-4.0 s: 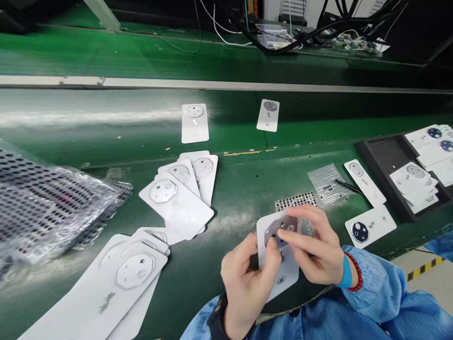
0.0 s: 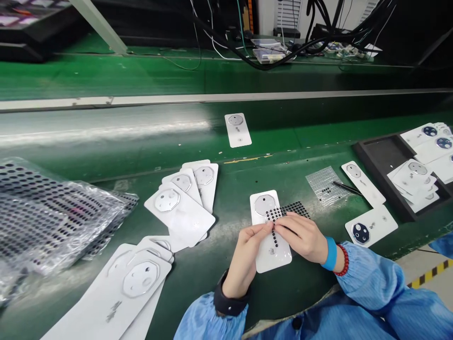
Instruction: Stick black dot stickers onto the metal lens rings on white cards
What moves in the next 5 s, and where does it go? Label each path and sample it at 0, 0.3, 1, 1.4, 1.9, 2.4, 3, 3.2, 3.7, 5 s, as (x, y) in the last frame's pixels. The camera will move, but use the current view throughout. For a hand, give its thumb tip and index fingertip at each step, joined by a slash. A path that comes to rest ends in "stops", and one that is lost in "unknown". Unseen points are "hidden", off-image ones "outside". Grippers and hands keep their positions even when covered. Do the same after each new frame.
white card with silver lens ring: (270, 230) (250, 225) (277, 240) (273, 254) (277, 253) (240, 245) (281, 250) (281, 250) (253, 238) (277, 261)
clear sheet of black dot stickers: (287, 221) (292, 224) (300, 207) (300, 207) (300, 207) (295, 215) (281, 226) (281, 226) (286, 219) (288, 219)
left hand: (276, 220)/(283, 232) (256, 217)/(242, 202) (279, 239)/(281, 226) (276, 238)/(277, 232) (281, 245)/(280, 241) (245, 227)/(237, 216) (279, 228)/(285, 238) (278, 227)/(282, 240) (252, 230)/(234, 213) (269, 247)/(272, 262)
right hand: (280, 231)/(272, 234) (283, 222)/(280, 225) (288, 234)/(274, 231) (297, 247)/(275, 239) (284, 240)/(279, 208) (297, 226)/(292, 221) (283, 233)/(275, 236) (282, 235)/(274, 237) (289, 219)/(285, 223) (296, 252)/(272, 244)

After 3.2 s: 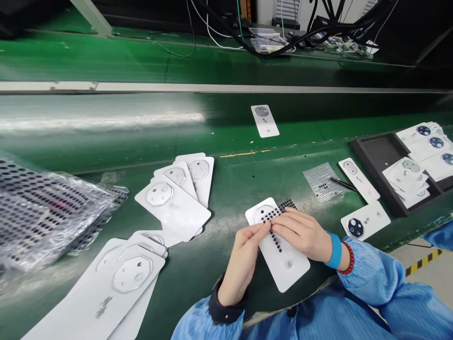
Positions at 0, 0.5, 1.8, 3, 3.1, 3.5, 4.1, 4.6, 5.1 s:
white card with silver lens ring: (277, 244) (251, 232) (275, 254) (414, 173) (403, 171) stops
white card with silver lens ring: (265, 121) (265, 121) (265, 121) (265, 121) (265, 121) (292, 111) (209, 218) (260, 226) (260, 226)
clear sheet of black dot stickers: (279, 221) (283, 213) (286, 213) (286, 213) (286, 213) (286, 213) (280, 216) (278, 214) (277, 210)
left hand: (276, 222)/(279, 235) (250, 224)/(231, 208) (267, 241)/(270, 255) (259, 214)/(254, 200) (260, 214)/(255, 201) (250, 212)/(249, 203) (225, 207)/(196, 191) (271, 220)/(274, 230) (272, 221)/(273, 235)
right hand: (279, 230)/(271, 231) (286, 214)/(282, 218) (294, 246)/(271, 238) (412, 148)/(408, 146) (378, 140)/(379, 136) (292, 122)/(297, 120) (271, 229)/(271, 215) (278, 230)/(273, 222) (276, 223)/(269, 224)

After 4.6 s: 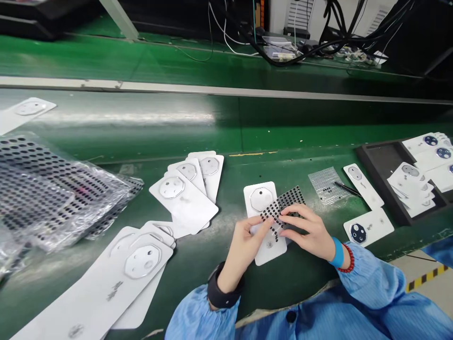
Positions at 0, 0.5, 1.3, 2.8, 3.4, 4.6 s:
white card with silver lens ring: (265, 222) (265, 222) (271, 240) (230, 236) (275, 243) (276, 238)
clear sheet of black dot stickers: (283, 212) (282, 210) (290, 201) (285, 207) (284, 206) (297, 202)
left hand: (276, 219)/(278, 229) (276, 220)/(277, 234) (273, 234)/(271, 219) (226, 216)/(208, 204) (279, 223)/(283, 228) (275, 235)/(277, 229)
right hand: (283, 229)/(278, 221) (280, 222)/(274, 222) (278, 223)/(271, 227) (287, 216)/(280, 208) (284, 226)/(276, 227) (279, 229)/(270, 233)

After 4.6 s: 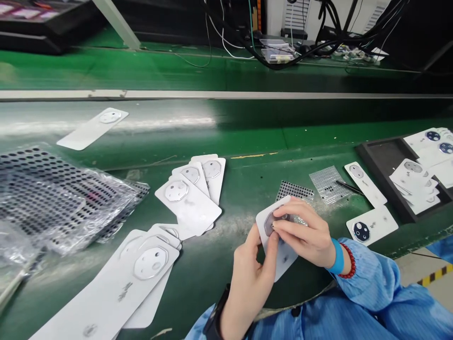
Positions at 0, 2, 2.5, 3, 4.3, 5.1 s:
white card with silver lens ring: (278, 237) hidden (429, 188) stops
white card with dark blue lens ring: (372, 226) (372, 226) (372, 226) (372, 226) (384, 226) (313, 229)
clear sheet of black dot stickers: (295, 196) (295, 196) (285, 204) (285, 208) (275, 205) (275, 205)
left hand: (277, 234)/(279, 228) (254, 219)/(255, 216) (273, 218)/(271, 223) (280, 221)/(281, 225) (360, 241)/(359, 225) (303, 210)/(300, 201)

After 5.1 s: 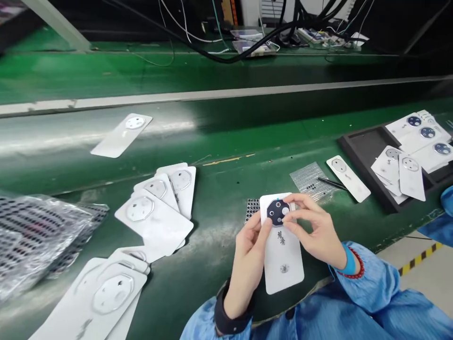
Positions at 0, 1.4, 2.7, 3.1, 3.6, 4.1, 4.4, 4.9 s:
white card with dark blue lens ring: (282, 242) (255, 227) (259, 221) (253, 242) (253, 259) (255, 252) (299, 208) (396, 170)
left hand: (275, 218)/(276, 206) (269, 226)/(259, 219) (270, 224)/(264, 217) (254, 226)/(256, 215) (267, 233)/(264, 224) (258, 217)/(264, 210) (246, 214)/(254, 203) (232, 216)/(232, 209)
right hand: (286, 221)/(283, 224) (280, 227)/(281, 195) (276, 226)/(277, 196) (280, 233)/(277, 197) (282, 238)/(280, 202) (284, 244)/(277, 221) (321, 209)/(319, 193) (373, 171)/(372, 164)

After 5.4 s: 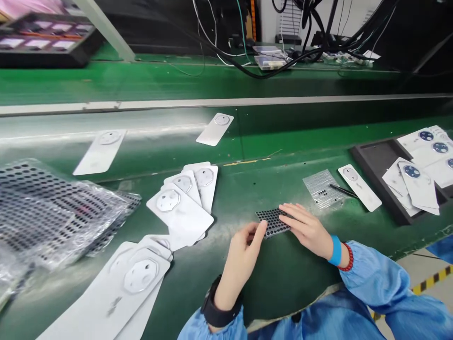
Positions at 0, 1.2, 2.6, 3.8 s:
white card with silver lens ring: (215, 128) (215, 128) (237, 118) (274, 229)
clear sheet of black dot stickers: (275, 222) (271, 220) (279, 200) (274, 195)
left hand: (269, 223)/(267, 236) (269, 220)/(267, 231) (245, 116)/(238, 114) (275, 237)/(278, 227)
right hand: (291, 226)/(277, 219) (291, 234)/(277, 233) (293, 208)/(288, 208) (286, 226)/(279, 227)

